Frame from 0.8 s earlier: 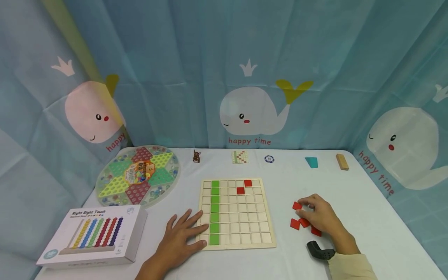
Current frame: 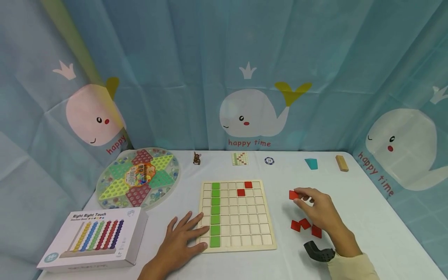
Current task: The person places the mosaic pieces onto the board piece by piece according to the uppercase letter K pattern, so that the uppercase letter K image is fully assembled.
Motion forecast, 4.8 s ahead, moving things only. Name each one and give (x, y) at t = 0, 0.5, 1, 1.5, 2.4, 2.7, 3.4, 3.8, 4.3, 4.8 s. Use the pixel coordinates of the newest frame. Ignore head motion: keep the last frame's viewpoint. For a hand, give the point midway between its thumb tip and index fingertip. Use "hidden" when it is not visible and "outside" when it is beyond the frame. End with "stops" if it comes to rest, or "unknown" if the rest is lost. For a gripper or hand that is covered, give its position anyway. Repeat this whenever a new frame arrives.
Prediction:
red square mosaic tile: (293, 194) (276, 190) (252, 191) (239, 198) (233, 201) stops
red square mosaic tile: (295, 226) (295, 226) (295, 226) (295, 226) (295, 226) (295, 226) (295, 226) (295, 226) (295, 224) (295, 214)
right hand: (291, 198) (274, 193) (248, 195) (234, 200) (228, 200) (237, 197) (287, 204) (293, 221) (292, 228) (292, 218)

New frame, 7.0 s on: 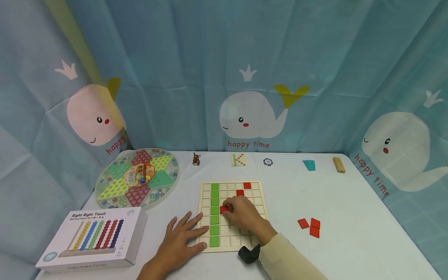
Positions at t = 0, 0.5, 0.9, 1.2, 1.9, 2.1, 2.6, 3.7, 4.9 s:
red square mosaic tile: (303, 223) (303, 223) (303, 223) (303, 223) (303, 223) (303, 223) (302, 218) (251, 213) (234, 219)
right hand: (219, 212) (227, 202) (252, 199) (276, 200) (298, 215) (299, 223) (299, 221) (245, 216) (236, 213)

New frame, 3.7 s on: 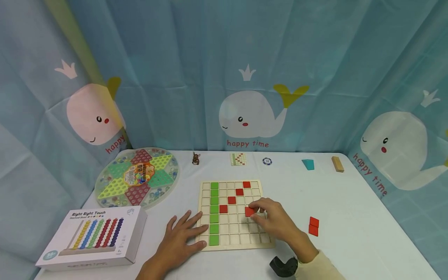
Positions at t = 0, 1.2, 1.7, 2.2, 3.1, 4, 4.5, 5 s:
red square mosaic tile: (250, 212) (233, 217) stops
red square mosaic tile: (314, 230) (314, 230) (314, 230) (314, 230) (305, 228) (292, 217) (267, 220) (249, 223)
right hand: (245, 214) (236, 212) (265, 205) (295, 211) (303, 228) (290, 221) (263, 223) (246, 226)

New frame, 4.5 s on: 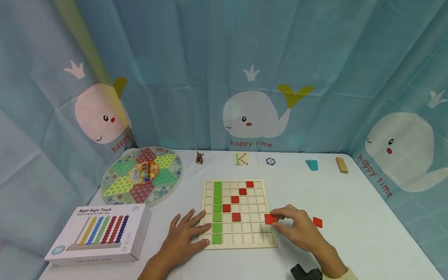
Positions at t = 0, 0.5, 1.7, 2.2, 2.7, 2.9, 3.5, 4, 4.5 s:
red square mosaic tile: (270, 219) (251, 222) (247, 226) stops
red square mosaic tile: (318, 222) (318, 222) (318, 222) (318, 222) (318, 222) (318, 222) (322, 215) (309, 214) (285, 223)
right hand: (266, 222) (249, 226) (257, 218) (297, 210) (314, 225) (316, 226) (322, 219) (307, 217) (281, 226)

